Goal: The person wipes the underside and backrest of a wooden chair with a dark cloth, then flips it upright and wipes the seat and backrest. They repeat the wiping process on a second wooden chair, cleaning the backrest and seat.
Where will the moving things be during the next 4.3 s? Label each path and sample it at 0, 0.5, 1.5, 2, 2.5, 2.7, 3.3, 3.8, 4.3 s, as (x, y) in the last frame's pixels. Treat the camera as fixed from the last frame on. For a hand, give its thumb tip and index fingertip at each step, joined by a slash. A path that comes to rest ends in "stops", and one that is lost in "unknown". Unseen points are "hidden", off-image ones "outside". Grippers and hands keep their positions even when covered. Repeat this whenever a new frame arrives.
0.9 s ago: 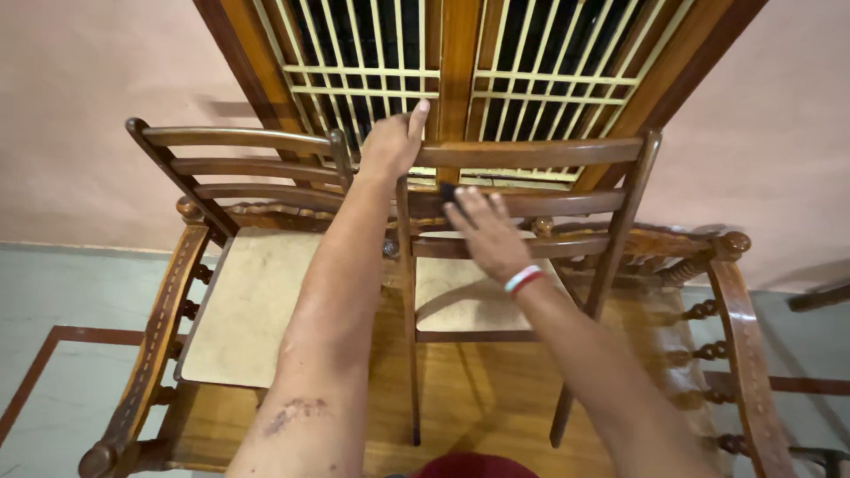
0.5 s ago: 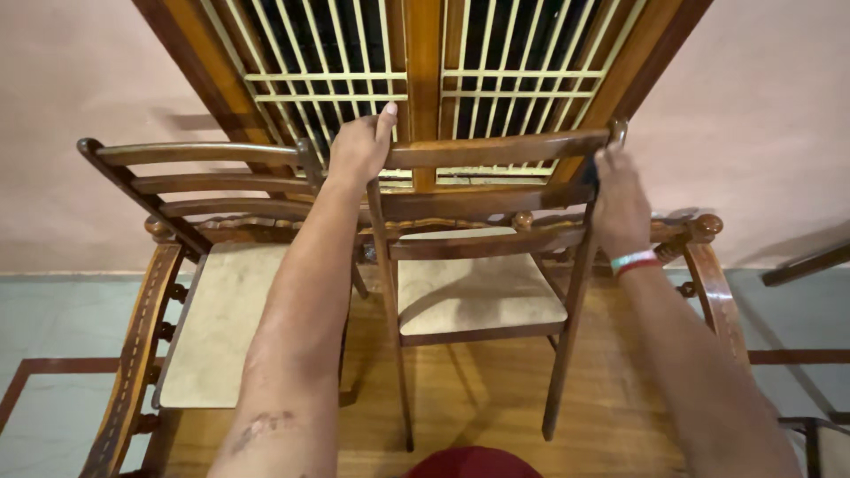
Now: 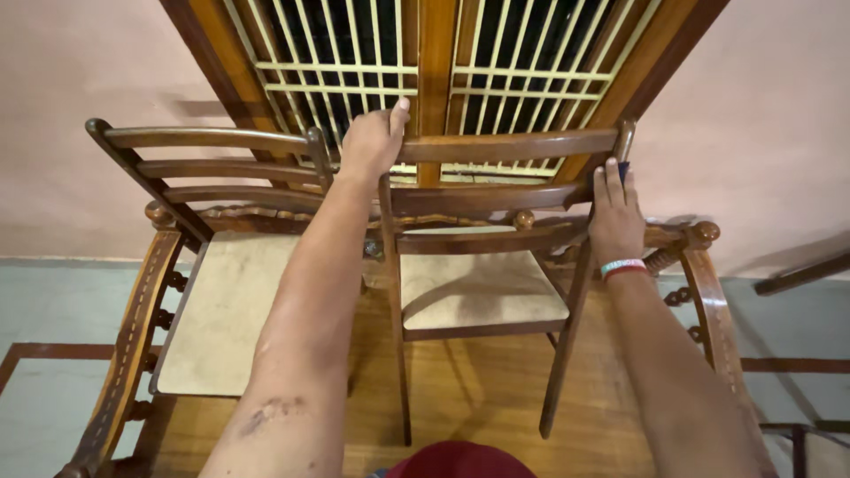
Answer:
dark cloth: (616, 175) (532, 187) (510, 239) (405, 232) (580, 240) (578, 235) (516, 226) (535, 233) (458, 221)
left hand: (403, 99)/(403, 119) (401, 94)/(400, 121) (396, 94)/(398, 114) (395, 96)/(393, 121) (410, 99)/(397, 116) (429, 117)/(401, 90) (471, 174)/(441, 117) (469, 182)/(443, 118) (468, 183)/(440, 117)
right hand: (606, 203)/(600, 167) (533, 214)/(533, 175) (501, 240)/(511, 216) (407, 258)/(402, 225) (584, 242)/(586, 212) (579, 243)/(585, 214) (510, 245)/(508, 213) (522, 246)/(537, 209) (449, 255)/(457, 222)

